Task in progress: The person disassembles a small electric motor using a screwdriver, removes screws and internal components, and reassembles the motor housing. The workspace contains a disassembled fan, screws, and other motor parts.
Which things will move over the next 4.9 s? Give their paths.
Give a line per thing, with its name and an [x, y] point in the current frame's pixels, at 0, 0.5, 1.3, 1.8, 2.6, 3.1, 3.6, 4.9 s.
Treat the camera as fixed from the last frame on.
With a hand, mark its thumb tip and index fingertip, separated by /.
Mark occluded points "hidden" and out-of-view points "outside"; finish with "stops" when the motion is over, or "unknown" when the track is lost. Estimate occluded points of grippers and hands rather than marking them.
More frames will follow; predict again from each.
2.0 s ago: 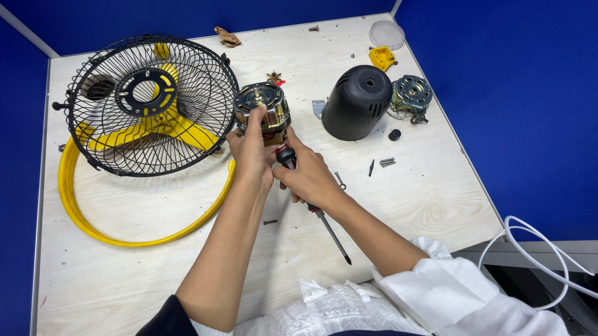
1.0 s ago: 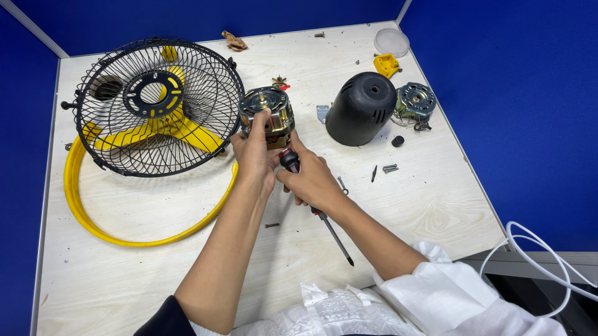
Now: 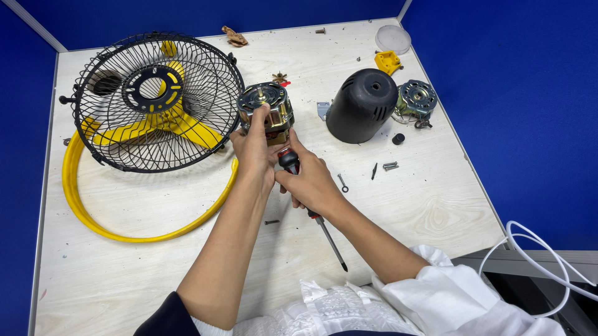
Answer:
left hand: [266, 106]/[251, 120] [270, 109]/[251, 123] [268, 109]/[250, 124] [267, 110]/[249, 125] [272, 117]/[258, 102] [278, 129]/[249, 104] [284, 129]/[256, 102] [280, 128]/[250, 103]
right hand: [280, 175]/[292, 128] [280, 168]/[289, 127] [282, 179]/[295, 133] [281, 176]/[293, 127] [284, 179]/[295, 130] [280, 187]/[292, 134] stops

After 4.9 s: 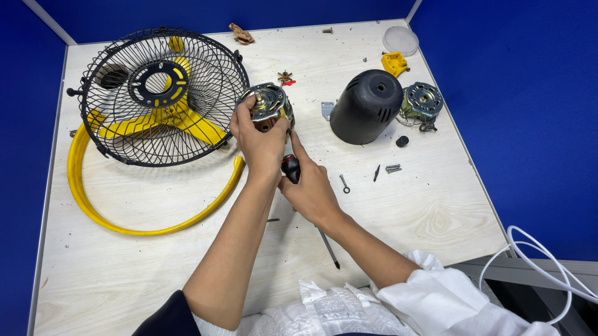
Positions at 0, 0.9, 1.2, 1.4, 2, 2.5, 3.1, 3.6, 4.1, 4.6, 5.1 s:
metal electric motor with brass-coloured sides: [267, 110] [266, 110] [266, 109] [271, 109] [279, 111] stops
black and red screwdriver: [312, 212] [343, 148] [341, 78] [330, 62] [319, 58] [318, 53] [311, 58] [317, 61] [309, 57] [313, 59] [309, 61]
left hand: [286, 123]/[257, 98] [289, 125]/[253, 98] [294, 136]/[254, 97] [297, 136]/[262, 93] [303, 140]/[274, 95] stops
right hand: [280, 181]/[297, 130] [330, 94]/[327, 77] [333, 31]/[342, 16] [328, 1]/outside [310, 9]/outside [307, 14]/outside [316, 22]/outside [295, 19]/outside [306, 28]/outside [294, 29]/outside [303, 52]/[304, 16]

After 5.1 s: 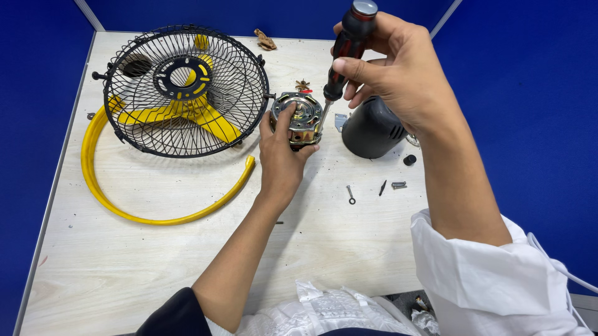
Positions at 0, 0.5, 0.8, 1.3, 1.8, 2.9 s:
black and red screwdriver: [339, 75] [341, 75] [345, 74] [347, 72] [348, 76] [352, 80]
right hand: [336, 66]/[339, 33] [323, 56]/[356, 32] [340, 48]/[352, 31] [346, 68]/outside [336, 61]/outside [351, 68]/[364, 14]

